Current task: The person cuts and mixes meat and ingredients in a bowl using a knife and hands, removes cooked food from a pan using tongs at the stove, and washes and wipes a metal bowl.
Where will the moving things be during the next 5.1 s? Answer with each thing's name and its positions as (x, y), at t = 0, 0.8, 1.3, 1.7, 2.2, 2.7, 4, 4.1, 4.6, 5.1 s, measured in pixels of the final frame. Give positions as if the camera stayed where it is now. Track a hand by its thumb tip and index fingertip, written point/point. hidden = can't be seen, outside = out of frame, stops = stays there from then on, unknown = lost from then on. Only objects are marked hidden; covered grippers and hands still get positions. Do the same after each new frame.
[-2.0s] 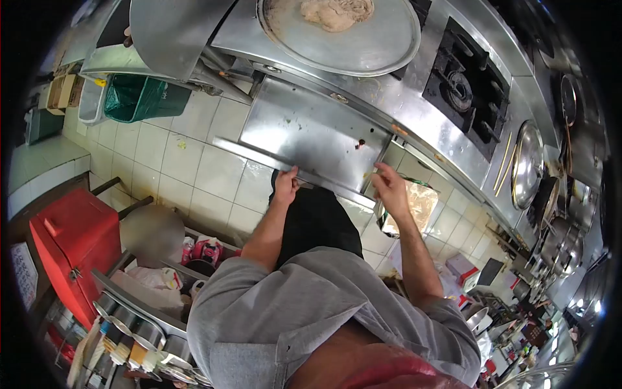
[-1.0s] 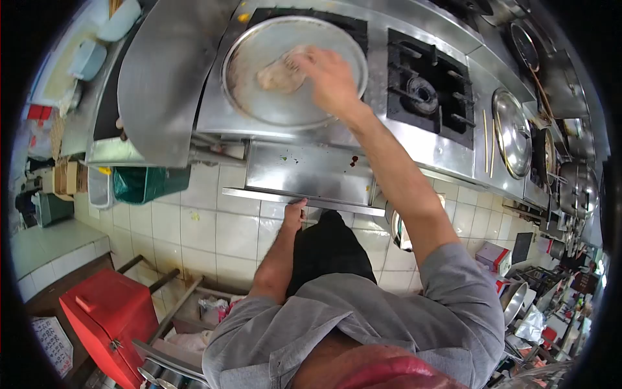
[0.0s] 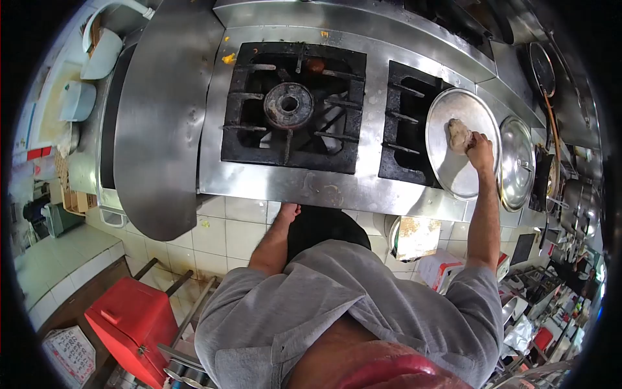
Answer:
steel drip tray: hidden hidden (292, 182) (306, 163) stops
long metal tongs: hidden hidden hidden hidden hidden hidden (502, 375) (502, 368) (486, 383) (481, 381)
left hand: (296, 195)/(297, 197) (272, 207)/(268, 208) (302, 202)/(297, 200) (283, 224)/(283, 222) (381, 241)/(377, 240) (413, 279)/(409, 274) (495, 340)/(497, 335) (493, 342)/(496, 337) (488, 371)/(499, 370) (486, 374)/(484, 379)
right hand: (474, 148)/(471, 134) (491, 201)/(495, 194) (443, 256)/(446, 252) (433, 324)/(433, 321) outside (461, 374)/(460, 372) (494, 369)/(495, 368) (492, 368)/(493, 368) (473, 381)/(478, 380) (468, 383)/(472, 384)

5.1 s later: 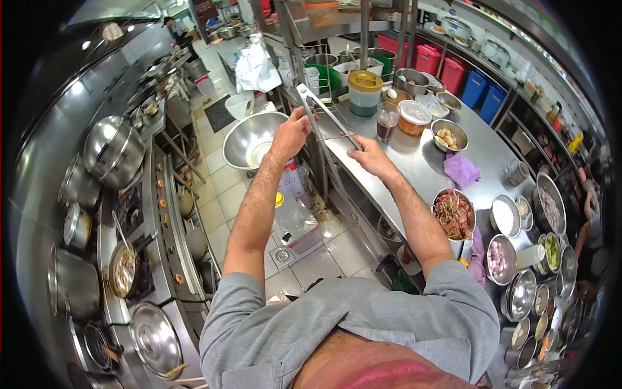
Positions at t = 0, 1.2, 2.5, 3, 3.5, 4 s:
long metal tongs: (324, 122) (363, 136) (278, 277) outside outside outside
left hand: (306, 128)/(316, 118) (280, 65)/(279, 65) (240, 309)/(259, 280) outside outside outside
right hand: (349, 154)/(344, 133) (361, 147)/(362, 144) (289, 274)/(278, 266) outside outside outside

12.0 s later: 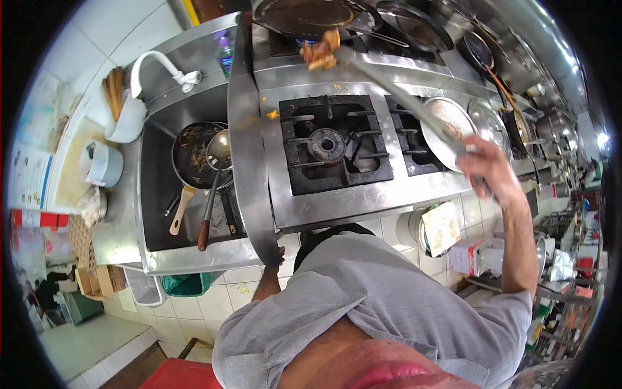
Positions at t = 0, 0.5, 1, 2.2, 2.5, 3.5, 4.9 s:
long metal tongs: (408, 102) (375, 32) (405, 15) (402, 349) (430, 340) hidden hidden
browned piece of food: (321, 51) (333, 28) (367, 41) hidden hidden hidden hidden
right hand: (461, 161)/(460, 151) (419, 55)/(412, 39) (439, 52)/(438, 41) (421, 329)/(417, 327) (434, 332)/(432, 329) (567, 322)/(570, 323) (510, 355)/(512, 356)

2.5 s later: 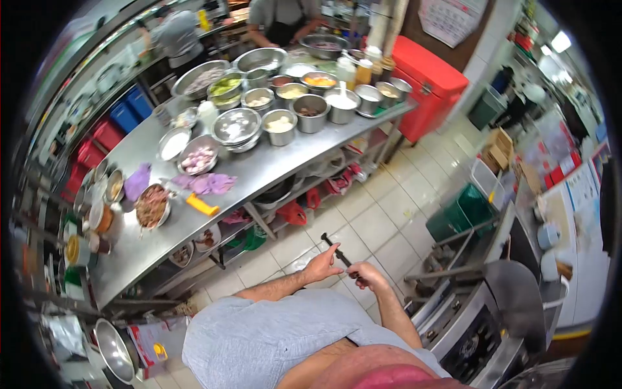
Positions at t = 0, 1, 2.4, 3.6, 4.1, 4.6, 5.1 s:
small shallot: hidden hidden hidden hidden hidden (265, 207) (324, 159)
left hand: (342, 272)/(337, 245) (125, 322)/(123, 330) (89, 306)/(90, 308) (73, 302)/(79, 308) (103, 269)/(104, 267) (259, 187)/(274, 192) (317, 152)/(323, 150)
right hand: (348, 271)/(351, 274) (67, 336)/(58, 335) (142, 238)/(137, 235) (140, 250)/(135, 249) (175, 242)/(169, 239) (265, 223)/(260, 204) (316, 161)/(320, 154)

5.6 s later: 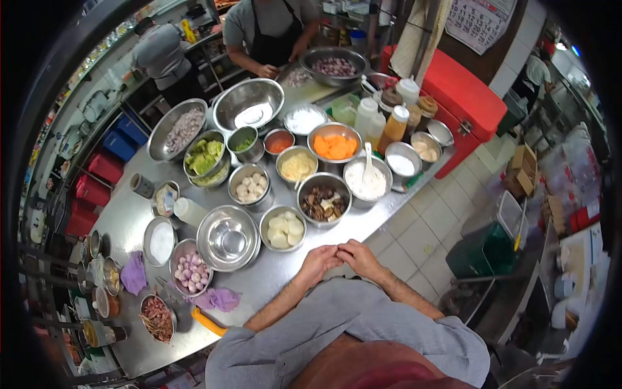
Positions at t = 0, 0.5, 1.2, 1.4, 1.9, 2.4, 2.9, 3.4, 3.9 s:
yellow-handled knife: (193, 311) (193, 311) (193, 311) (193, 311) (193, 311) (193, 311) (189, 307) (199, 316) (156, 300)
steel bowl of reddish scraps: (157, 318) (157, 318) (157, 318) (157, 318) (157, 318) (157, 318) (158, 316) (160, 316) (144, 325)
small shallot: hidden hidden (304, 277) (270, 305) hidden hidden hidden hidden hidden
left hand: (332, 247)/(340, 249) (343, 230)/(344, 228) (298, 280)/(298, 275) (261, 309)/(258, 302) (213, 338)/(211, 330) (160, 344)/(162, 341) (136, 321)/(140, 319) (140, 317)/(143, 313) (137, 308)/(140, 304)
right hand: (340, 254)/(339, 248) (353, 231)/(345, 227) (307, 279)/(300, 276) (268, 294)/(261, 290) (210, 339)/(212, 336) (217, 333)/(204, 320) (204, 331)/(197, 309) (205, 337)/(201, 318) (152, 323)/(156, 308)

